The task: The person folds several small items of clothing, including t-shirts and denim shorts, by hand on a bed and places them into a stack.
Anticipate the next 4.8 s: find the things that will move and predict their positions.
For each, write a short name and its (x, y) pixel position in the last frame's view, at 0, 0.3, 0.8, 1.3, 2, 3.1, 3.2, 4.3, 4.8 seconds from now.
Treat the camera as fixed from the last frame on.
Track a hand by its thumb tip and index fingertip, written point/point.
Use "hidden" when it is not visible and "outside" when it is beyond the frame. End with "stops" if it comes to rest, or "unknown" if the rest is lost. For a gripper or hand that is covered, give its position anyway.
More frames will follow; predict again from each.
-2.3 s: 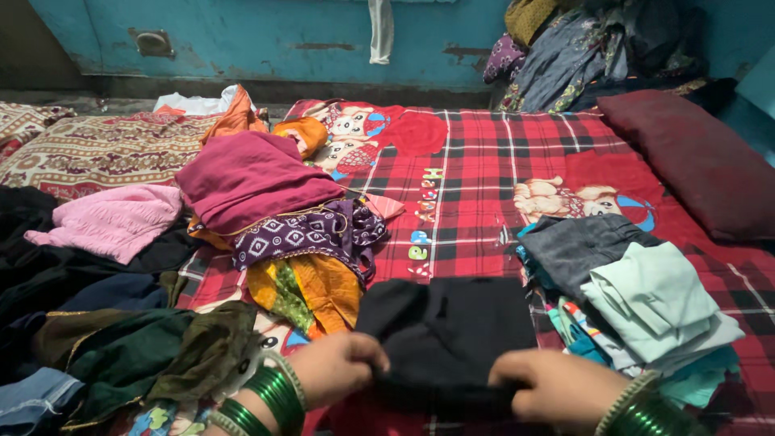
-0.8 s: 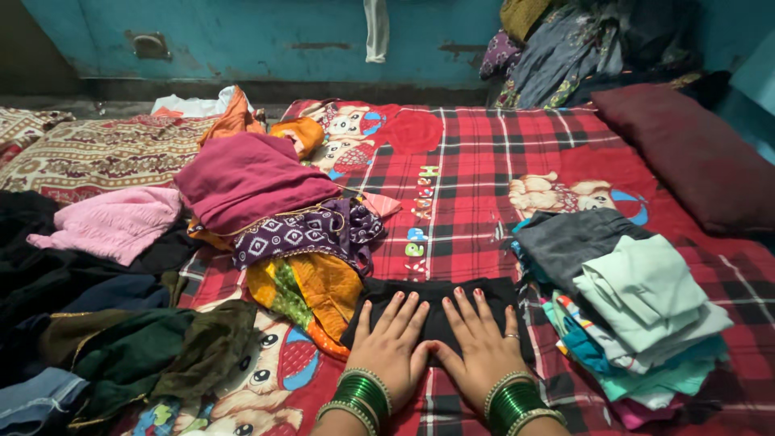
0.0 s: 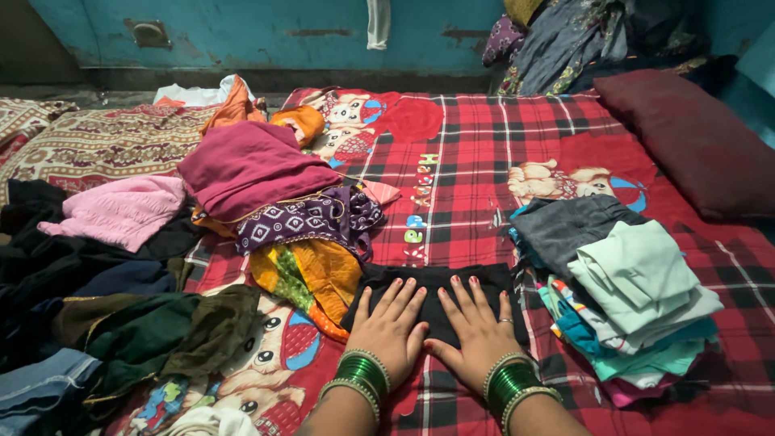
black shorts: (434, 303) (433, 301) (443, 293) (466, 292) (465, 326) (453, 302) (454, 303) (446, 289) (446, 289)
left hand: (423, 328)/(420, 289) (418, 345)/(420, 302) (444, 332)/(444, 300) (439, 272)/(397, 235) (424, 298)/(409, 299) (449, 341)/(449, 298) (449, 339)/(446, 295) stops
right hand: (430, 347)/(442, 289) (432, 343)/(445, 288) (472, 330)/(461, 283) (511, 272)/(470, 259) (508, 310)/(514, 270) (459, 313)/(471, 283) (461, 311)/(474, 280) (460, 319)/(463, 281) (456, 318)/(457, 282)

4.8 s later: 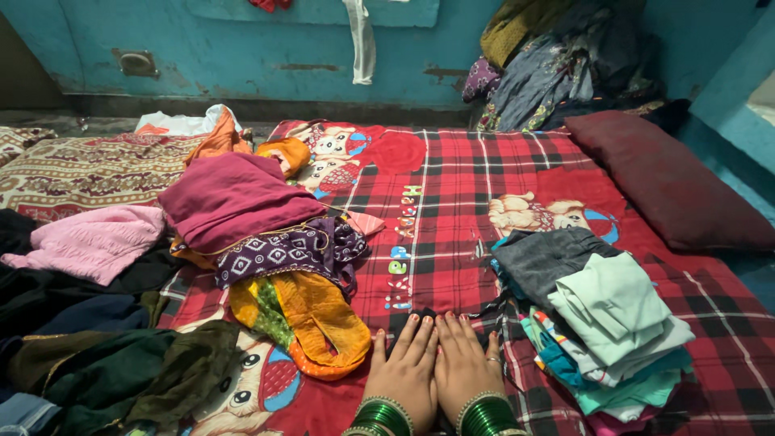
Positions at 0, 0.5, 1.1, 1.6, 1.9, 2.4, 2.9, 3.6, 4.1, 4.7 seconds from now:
black shorts: (430, 321) (437, 354) (435, 355) (587, 243) (597, 244) (566, 244) (557, 247) (549, 253) stops
blue denim shorts: (29, 415) (29, 415) (29, 415) (29, 415) (29, 415) (29, 415) (29, 415) (29, 415) outside (317, 308)
white printed t-shirt: hidden hidden hidden hidden hidden hidden hidden outside outside (148, 385)
left hand: (433, 371)/(432, 328) (422, 359)/(410, 312) (411, 329)/(397, 305) (550, 227)/(525, 192) (573, 239)/(560, 211) (589, 279)/(575, 251) (579, 284)/(566, 258) (348, 334)/(360, 293) (42, 428)/outside (342, 307)/(330, 280)
right hand: (441, 354)/(441, 316) (440, 343)/(472, 315) (447, 346)/(459, 324) (608, 229)/(638, 202) (614, 255)/(634, 233) (585, 265)/(579, 243) (578, 274)/(574, 253) (384, 324)/(385, 289) (226, 416)/(234, 352) (374, 266)/(365, 262)

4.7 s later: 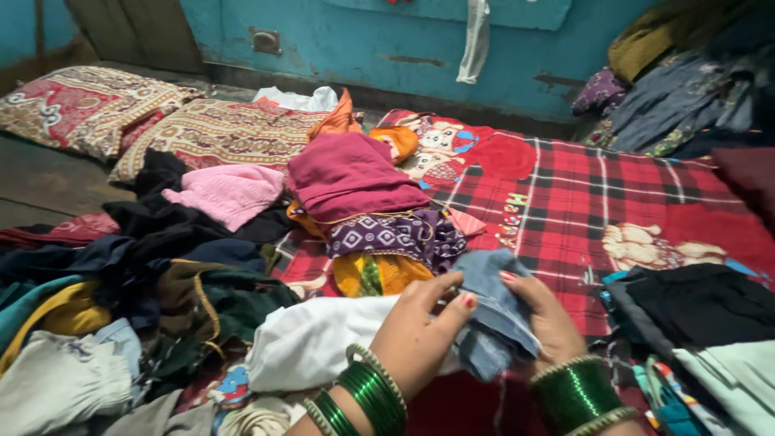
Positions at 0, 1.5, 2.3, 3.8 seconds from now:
blue denim shorts: (494, 309) (561, 276) (572, 335) (572, 335)
white printed t-shirt: (333, 342) (448, 329) (539, 356) (553, 282)
left hand: (474, 308)/(454, 277) (442, 298)/(449, 271) (496, 328)/(495, 253) (491, 314)/(489, 268)
right hand: (505, 273)/(489, 266) (614, 307)/(629, 299) (547, 346)/(517, 327) (560, 234)/(551, 220)

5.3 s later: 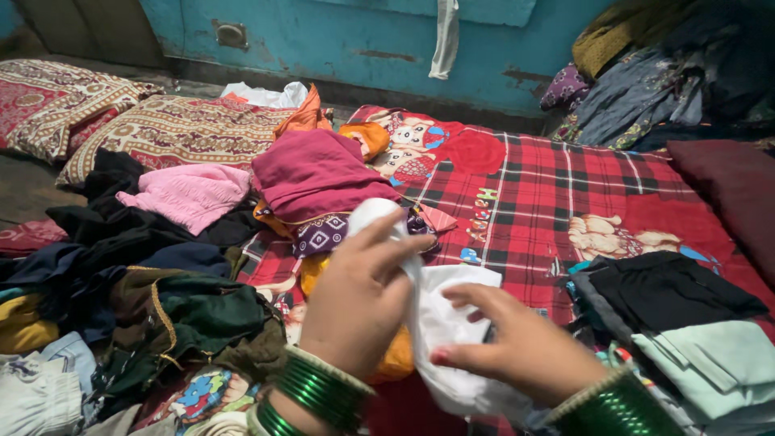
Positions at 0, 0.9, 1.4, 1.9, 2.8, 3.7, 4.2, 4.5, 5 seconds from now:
blue denim shorts: (533, 325) (533, 325) (533, 325) (533, 325) (551, 264) (400, 227) stops
white printed t-shirt: (446, 321) (473, 248) (480, 184) (453, 363) (446, 354) (453, 358) (456, 366) (456, 369) (464, 361)
left hand: (399, 275)/(425, 239) (266, 216)/(278, 191) (260, 113)/(267, 85) (369, 334)/(370, 330) (485, 382)/(461, 333) (480, 375)/(463, 332) (390, 344)/(360, 315) (413, 377)/(397, 368) (407, 338)/(408, 281)
right hand: (451, 358)/(453, 302) (682, 204)/(638, 194) (766, 161)/(699, 145) (591, 380)/(615, 362) (561, 212)/(572, 193) (503, 375)/(528, 351) (528, 373)/(542, 370) (515, 378)/(533, 379) (558, 340)/(564, 329)

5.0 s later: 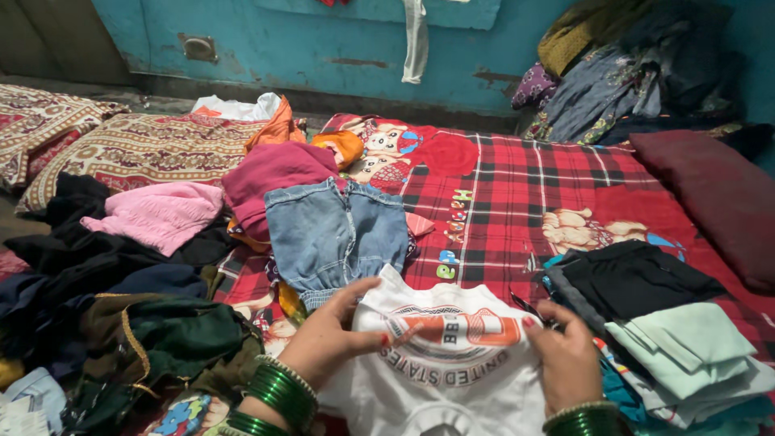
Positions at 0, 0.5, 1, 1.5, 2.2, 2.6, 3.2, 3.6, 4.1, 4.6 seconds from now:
white printed t-shirt: (442, 357) (461, 330) (473, 284) (463, 389) (442, 383) (436, 386) (444, 391) (452, 382) (458, 382) (450, 374)
left hand: (381, 340)/(381, 284) (365, 296)/(373, 282) (361, 254)/(374, 241) (380, 428)/(378, 420) (425, 385)/(423, 345) (285, 354)/(297, 334) (293, 324)/(298, 312) (501, 430)/(516, 391) (421, 404)/(413, 381) (435, 404)/(427, 366)
right hand: (533, 329)/(539, 317) (553, 317)/(541, 302) (592, 255)/(579, 236) outside (448, 399)/(454, 352) (446, 400)/(453, 355) (450, 402)/(455, 356) (452, 411)/(457, 361) (475, 401)/(470, 368) (520, 331)/(536, 311)

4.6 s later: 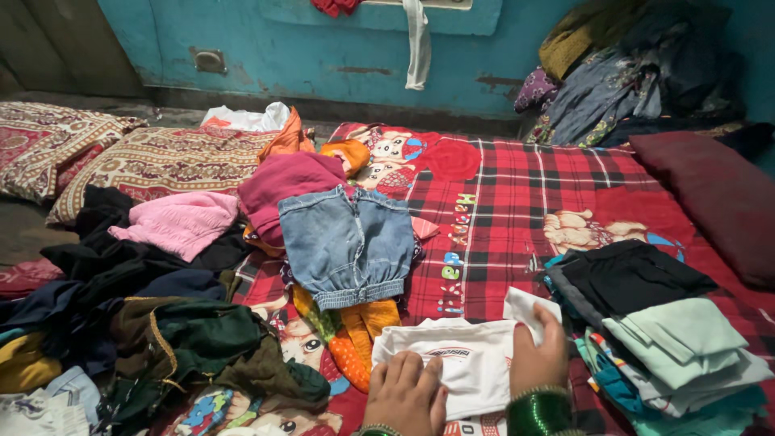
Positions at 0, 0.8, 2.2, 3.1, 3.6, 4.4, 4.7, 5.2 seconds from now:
white printed t-shirt: (458, 367) (464, 368) (454, 364) (446, 382) (456, 380) (490, 353) (495, 351) (500, 358)
left hand: (444, 394)/(436, 359) (444, 392)/(436, 357) (441, 399)/(439, 357) (400, 364)/(356, 352) (408, 363)/(387, 348) (542, 363)/(521, 348) (528, 378)/(520, 348) (508, 377)/(500, 335)
right hand: (523, 326)/(538, 307) (553, 303)/(557, 293) (458, 417)/(462, 365) (474, 404)/(474, 359) (470, 406)/(476, 358) (559, 386)/(558, 352) (532, 380)/(539, 346) (515, 378)/(537, 352)

